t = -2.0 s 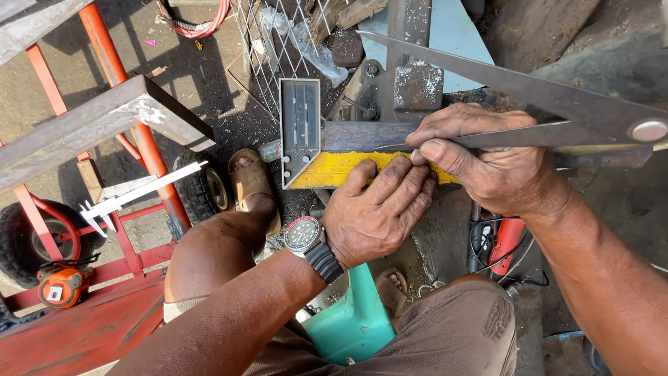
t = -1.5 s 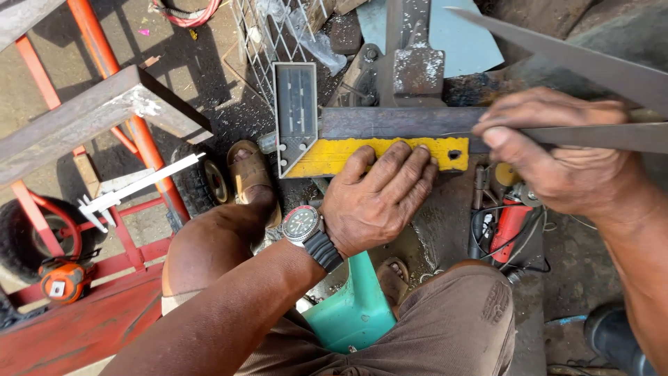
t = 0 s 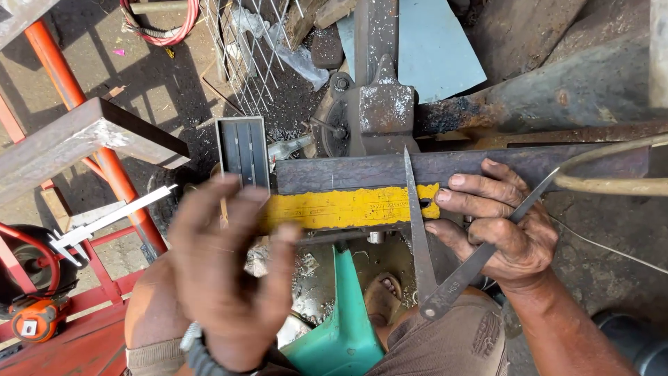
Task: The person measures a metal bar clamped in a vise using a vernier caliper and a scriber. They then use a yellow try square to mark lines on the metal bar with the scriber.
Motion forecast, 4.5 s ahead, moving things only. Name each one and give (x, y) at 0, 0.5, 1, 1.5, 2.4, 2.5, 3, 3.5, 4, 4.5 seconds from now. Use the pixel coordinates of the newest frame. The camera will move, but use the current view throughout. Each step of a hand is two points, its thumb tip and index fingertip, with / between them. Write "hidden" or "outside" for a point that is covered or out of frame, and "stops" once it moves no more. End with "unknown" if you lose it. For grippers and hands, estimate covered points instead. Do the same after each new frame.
left hand: (286, 223)/(256, 194) (263, 206)/(248, 174) (260, 205)/(245, 174) (259, 204)/(247, 172) (276, 211)/(247, 166) (278, 211)/(251, 167) (280, 218)/(251, 179) (281, 218)/(253, 183) (277, 209)/(251, 174) (278, 206)/(252, 175)
right hand: (429, 226)/(471, 238) (426, 218)/(469, 232) (426, 220)/(463, 229) (426, 220)/(462, 228) (430, 225)/(447, 211) (431, 225)/(451, 215) (437, 227)/(457, 220) (434, 220)/(466, 229) stops

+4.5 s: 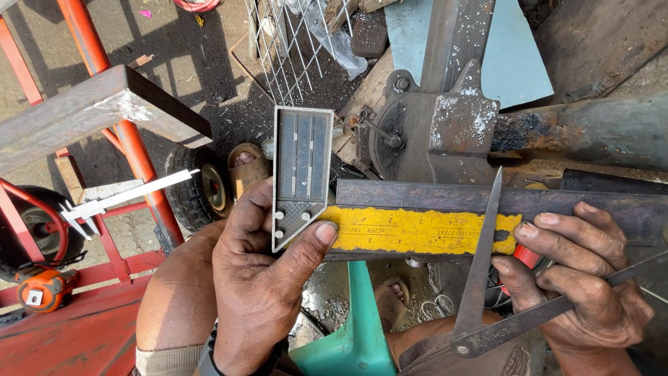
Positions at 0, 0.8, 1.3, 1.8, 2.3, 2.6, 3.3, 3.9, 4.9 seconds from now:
yellow try square: (367, 229) (365, 228) (363, 225) (350, 222) (354, 215) (347, 215) (353, 214) (349, 206) (345, 212)
steel divider compass (scriber): (532, 315) hidden hidden outside outside outside outside outside (637, 185)
left hand: (330, 232)/(303, 190) (413, 320)/(402, 283) (469, 312)/(477, 269) (455, 280)/(475, 261) (457, 271)/(482, 241) (457, 270)/(479, 249) (457, 271)/(483, 247) (454, 264)/(479, 241) (458, 269)/(481, 248)
right hand: (497, 267)/(542, 282) (498, 265)/(540, 279) (497, 268)/(537, 275) outside (568, 266)/(562, 233) (471, 190)/(472, 196) (549, 264)/(560, 244) (623, 312)/(603, 294) (467, 191)/(452, 186)

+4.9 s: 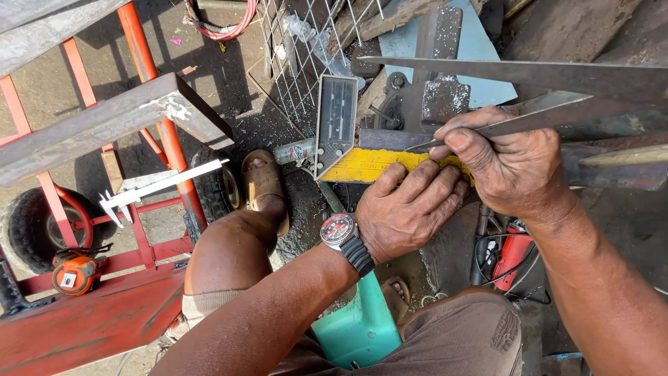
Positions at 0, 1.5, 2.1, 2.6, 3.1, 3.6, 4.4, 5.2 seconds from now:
yellow try square: (365, 165) (368, 168) (367, 166) (365, 167) (372, 172) (356, 156) (164, 176) (170, 268)
steel divider compass (scriber): (553, 113) (642, 165) (557, 138) (585, 154) (663, 247) (599, 244) (563, 280) (524, 375)
left hand: (451, 198)/(467, 183) (443, 197)/(465, 179) (452, 197)/(468, 184) (448, 198)/(468, 183) (442, 198)/(465, 179) (412, 193)/(438, 184) (80, 229)/(135, 173) (150, 251)/(185, 234)
right hand: (453, 131)/(443, 136) (549, 151)/(535, 149) (455, 143)/(443, 138) (478, 146)/(472, 144) (582, 194)/(566, 178) (582, 189)/(576, 160) (591, 216)/(578, 176) (515, 310)/(517, 286)

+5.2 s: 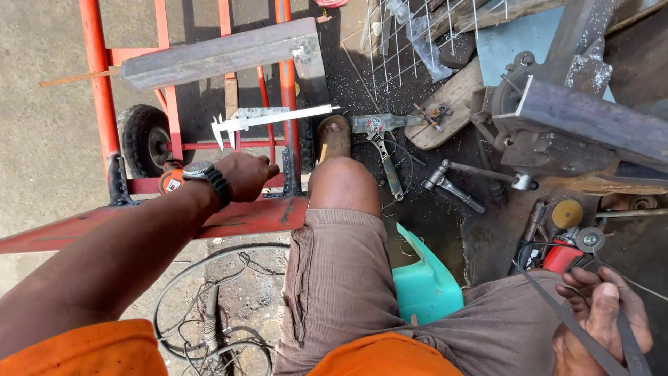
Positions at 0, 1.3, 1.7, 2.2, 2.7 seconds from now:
yellow try square: (269, 194) (243, 197) stops
steel divider compass (scriber): (600, 345) (481, 235) (368, 183) (282, 145) (271, 162)
left hand: (251, 177)/(279, 171) (354, 274)/(373, 228) (296, 206)/(285, 164) (248, 169)/(249, 166) (251, 186)/(249, 185)
right hand: (604, 284)/(601, 267) (432, 158)/(437, 132) (320, 120)/(310, 104) (406, 153)/(416, 118) (592, 307)/(600, 286)

